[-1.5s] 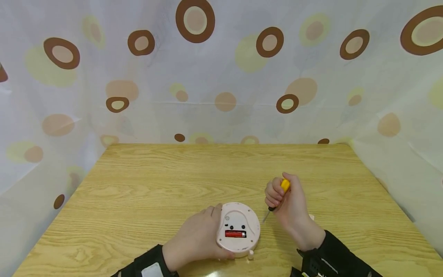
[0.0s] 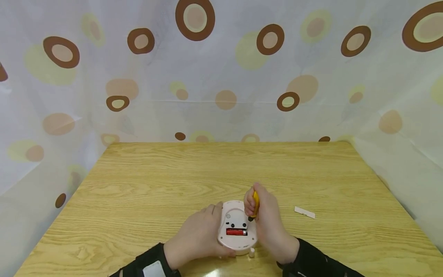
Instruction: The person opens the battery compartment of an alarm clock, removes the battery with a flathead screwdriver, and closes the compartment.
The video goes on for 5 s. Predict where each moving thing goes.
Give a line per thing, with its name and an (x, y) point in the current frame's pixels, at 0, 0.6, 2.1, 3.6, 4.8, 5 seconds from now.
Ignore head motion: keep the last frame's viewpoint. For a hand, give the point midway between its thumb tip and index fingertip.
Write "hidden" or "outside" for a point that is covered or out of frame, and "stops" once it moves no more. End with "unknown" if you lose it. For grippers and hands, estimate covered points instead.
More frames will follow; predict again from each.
yellow-handled flathead screwdriver: (254, 209) (256, 208) (265, 209) stops
right hand: (258, 190) (261, 193) (279, 191) stops

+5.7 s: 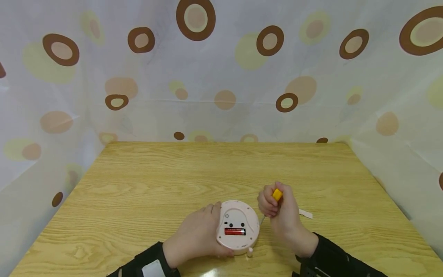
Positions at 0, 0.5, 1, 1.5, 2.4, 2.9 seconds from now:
yellow-handled flathead screwdriver: (270, 206) (286, 198) (305, 191) (322, 191) (331, 195) (330, 192)
right hand: (279, 189) (293, 181) (311, 173) (322, 171) (328, 177) (326, 176)

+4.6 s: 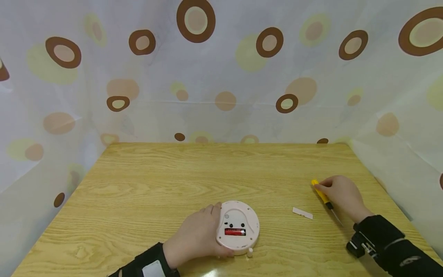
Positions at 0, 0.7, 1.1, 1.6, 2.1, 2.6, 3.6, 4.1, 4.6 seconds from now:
right hand: (319, 185) (321, 193) (321, 193) (322, 193) (323, 192) (313, 190) (271, 212) (254, 220) (246, 222)

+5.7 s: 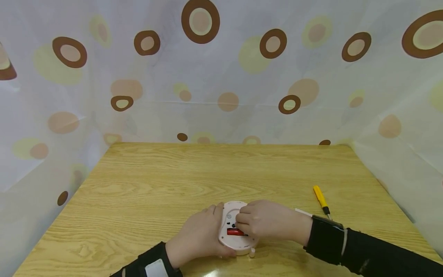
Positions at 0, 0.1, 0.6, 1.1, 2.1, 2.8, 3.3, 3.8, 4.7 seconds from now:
right hand: (246, 223) (246, 224) (246, 224) (246, 223) (247, 236) (248, 231) (247, 230) stops

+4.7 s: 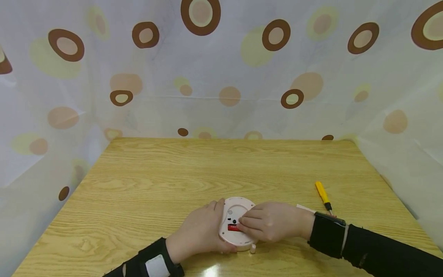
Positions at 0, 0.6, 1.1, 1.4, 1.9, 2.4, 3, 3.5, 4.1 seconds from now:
red AA battery: (238, 228) (238, 228) (237, 228) (237, 228) hidden hidden hidden hidden (282, 210)
right hand: (246, 227) (243, 229) (241, 232) (243, 236) (241, 232) (241, 231) (250, 236) (257, 216) (286, 207)

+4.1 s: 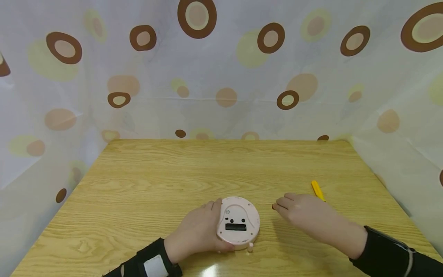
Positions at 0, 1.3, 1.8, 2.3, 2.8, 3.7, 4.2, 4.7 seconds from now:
red AA battery: (278, 209) (303, 198) (302, 197) hidden hidden (306, 195) stops
right hand: (283, 206) (305, 200) (300, 202) (308, 198) (309, 197) (309, 198) (303, 207) (303, 210)

